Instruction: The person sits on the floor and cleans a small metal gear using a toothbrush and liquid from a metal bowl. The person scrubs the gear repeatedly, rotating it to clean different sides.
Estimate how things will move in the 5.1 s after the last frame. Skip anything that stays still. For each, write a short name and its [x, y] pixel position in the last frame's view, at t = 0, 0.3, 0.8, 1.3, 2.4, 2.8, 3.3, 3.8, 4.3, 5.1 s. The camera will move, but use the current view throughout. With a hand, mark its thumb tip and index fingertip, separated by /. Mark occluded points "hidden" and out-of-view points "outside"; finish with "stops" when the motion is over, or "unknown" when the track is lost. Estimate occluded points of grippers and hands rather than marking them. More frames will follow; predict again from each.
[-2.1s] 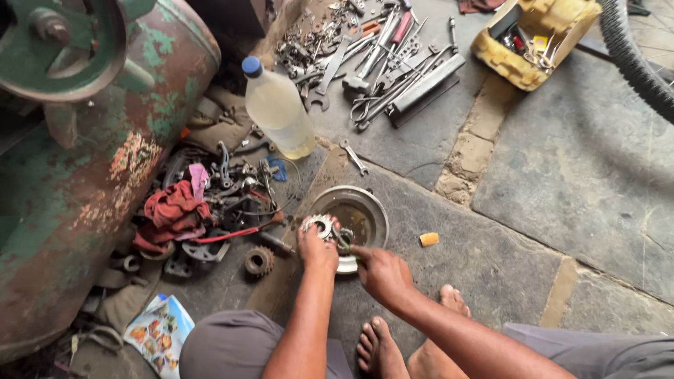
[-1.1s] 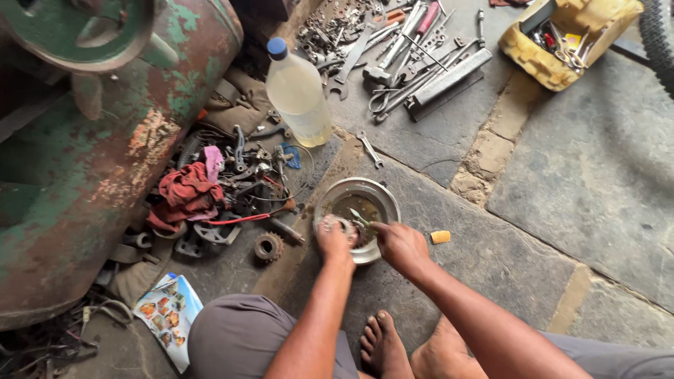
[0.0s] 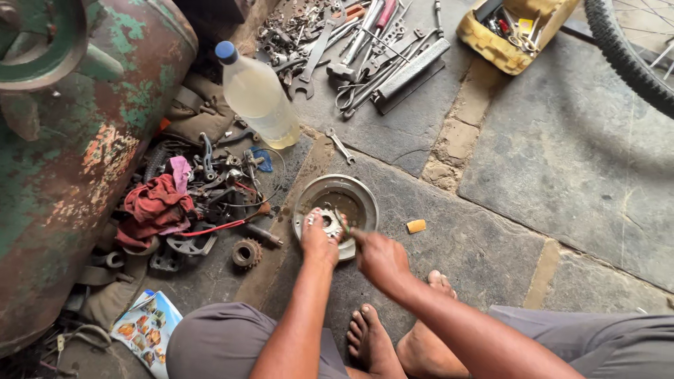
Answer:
small silver metal gear: [325, 222] [325, 226] [320, 225] [306, 225] [317, 220] [315, 221] [309, 215] [323, 222] [323, 217] [310, 228]
green toothbrush: [345, 226] [341, 220] [342, 231] [328, 215] [340, 228] [339, 239] [349, 209] [350, 228] [339, 211] [339, 220]
left hand: [317, 215]/[318, 208] [314, 216]/[314, 208] [311, 220]/[308, 213] [306, 223]/[298, 216] [313, 218]/[308, 211] [312, 217]/[307, 210] [310, 213]/[300, 203] [316, 214]/[314, 206] [315, 215]/[308, 208] [309, 221]/[298, 218]
right hand: [357, 244]/[349, 230] [354, 247]/[345, 231] [351, 251]/[343, 236] [354, 223]/[342, 214] [351, 249]/[344, 235] [348, 250]/[341, 236] [362, 224]/[351, 214] [357, 244]/[350, 228] [350, 248]/[341, 230] [347, 233]/[341, 221]

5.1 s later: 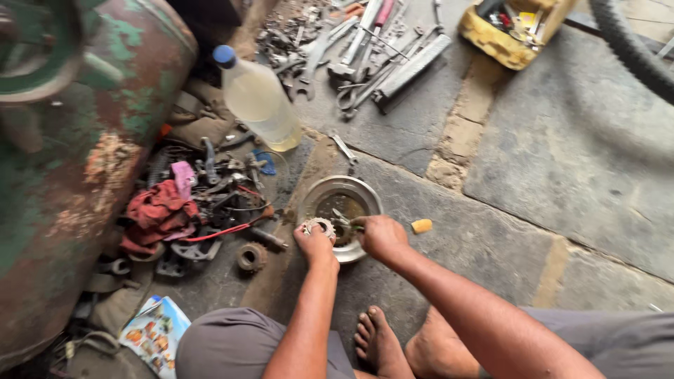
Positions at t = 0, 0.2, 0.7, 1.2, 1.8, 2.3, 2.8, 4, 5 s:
small silver metal gear: [318, 230] [321, 231] [328, 224] [321, 221] [334, 221] [326, 225] [334, 221] [327, 215] [326, 219]
green toothbrush: [348, 222] [348, 222] [349, 229] [349, 240] [354, 224] [358, 219] [351, 217] [349, 232] [350, 238]
left hand: [317, 223]/[306, 219] [319, 222]/[306, 221] [323, 223]/[321, 215] [323, 220]/[316, 211] [327, 216]/[317, 210] [325, 218]/[318, 211] [324, 215]/[320, 205] [326, 213]/[324, 205] [324, 218]/[321, 210]
right hand: [355, 235]/[349, 223] [363, 224]/[351, 216] [363, 251]/[354, 237] [363, 255]/[353, 239] [362, 250]/[352, 238] [371, 232]/[364, 219] [362, 245]/[354, 229] [360, 250]/[353, 235] [358, 252]/[352, 236]

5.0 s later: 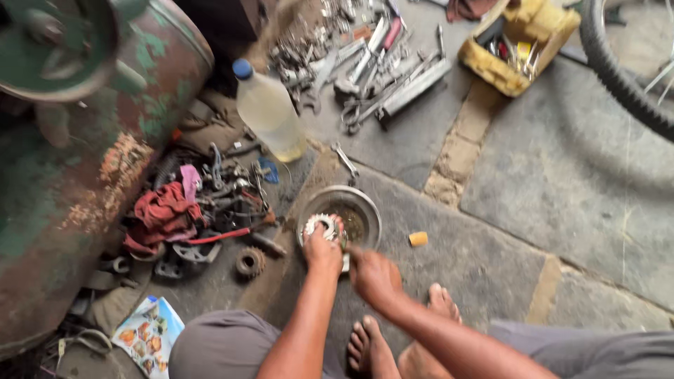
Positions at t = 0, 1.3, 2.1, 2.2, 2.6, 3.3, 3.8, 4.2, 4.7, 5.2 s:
small silver metal gear: [321, 227] [335, 235] [336, 238] [338, 233] [339, 235] [322, 239] [327, 238] [338, 244] stops
green toothbrush: [345, 245] [367, 228] [353, 241] [355, 223] [361, 232] [359, 217] [349, 240] [356, 251] stops
left hand: [320, 226]/[317, 218] [333, 235]/[328, 212] [335, 222]/[342, 213] [335, 221]/[342, 214] [334, 223]/[342, 213] [319, 219]/[326, 217] [320, 216]/[336, 226] [332, 219]/[344, 234] stops
right hand: [353, 259]/[347, 244] [378, 243]/[368, 230] [373, 247]/[361, 236] [376, 242]/[362, 228] [374, 246]/[361, 233] [372, 231]/[362, 220] [374, 244]/[362, 236] [376, 254]/[361, 247] [372, 259]/[360, 253] [369, 257]/[357, 252]

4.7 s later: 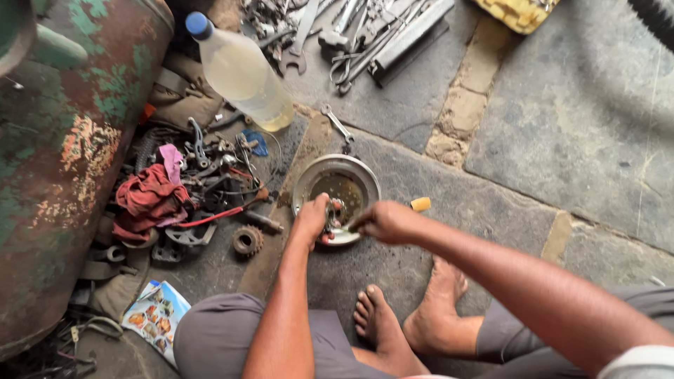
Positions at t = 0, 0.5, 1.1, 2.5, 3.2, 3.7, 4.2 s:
green toothbrush: [350, 226] [344, 229] [341, 213] [344, 217] [353, 205] [340, 225] [344, 223]
right hand: [365, 234]/[352, 228] [361, 232]/[349, 228] [362, 220]/[352, 211] [366, 225]/[353, 216] [371, 213]/[356, 203] [355, 226]/[347, 220] [363, 230]/[350, 221]

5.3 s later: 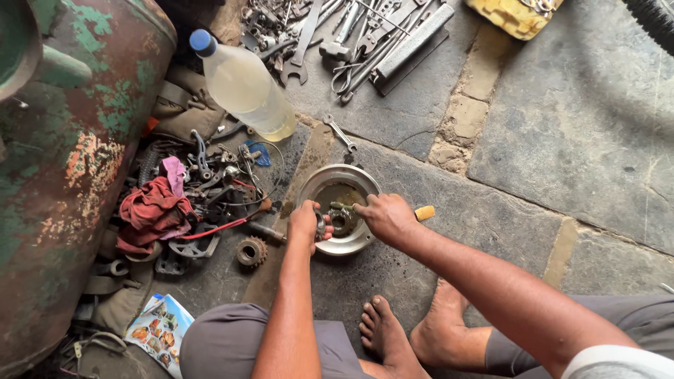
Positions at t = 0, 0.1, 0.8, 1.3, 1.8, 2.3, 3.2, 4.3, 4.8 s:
green toothbrush: [347, 207] [356, 195] [347, 228] [347, 198] [343, 230] [349, 216] [349, 237] [359, 213] [357, 211]
left hand: [310, 205]/[319, 207] [310, 201]/[320, 202] [320, 197]/[335, 210] [309, 196]/[319, 202] [317, 199]/[331, 209] [322, 204]/[334, 218] [325, 205]/[339, 218] [324, 202]/[339, 218] [319, 203]/[334, 214]
right hand: [373, 204]/[360, 201] [377, 204]/[364, 201] [361, 231]/[348, 222] [360, 205]/[351, 199] [359, 232]/[348, 227] [369, 230]/[352, 220] [366, 237]/[353, 231] [370, 226]/[356, 218] [371, 225]/[351, 217]

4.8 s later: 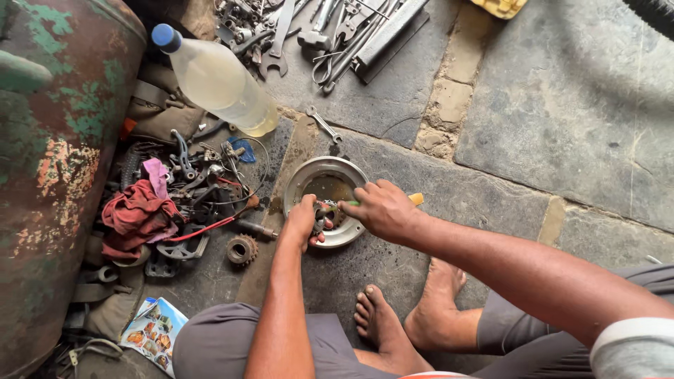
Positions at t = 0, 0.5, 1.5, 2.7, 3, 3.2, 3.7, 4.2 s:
small silver metal gear: [319, 219] [321, 208] [305, 216] [300, 250] [293, 251] [279, 231] [299, 207] [303, 210]
green toothbrush: [345, 203] [345, 197] [355, 228] stops
left hand: [309, 197]/[325, 207] [317, 206]/[322, 200] [306, 216]/[300, 205] [300, 254]/[290, 239] [293, 257]/[284, 243] [278, 235]/[270, 227] [298, 210]/[290, 201] [304, 212]/[295, 201]
right hand: [362, 216]/[341, 209] [372, 208]/[357, 197] [414, 195]/[414, 185] [347, 204]/[343, 199] [317, 201]/[317, 195] [306, 198]/[310, 191] [322, 191]/[320, 188] [326, 182]/[330, 174]

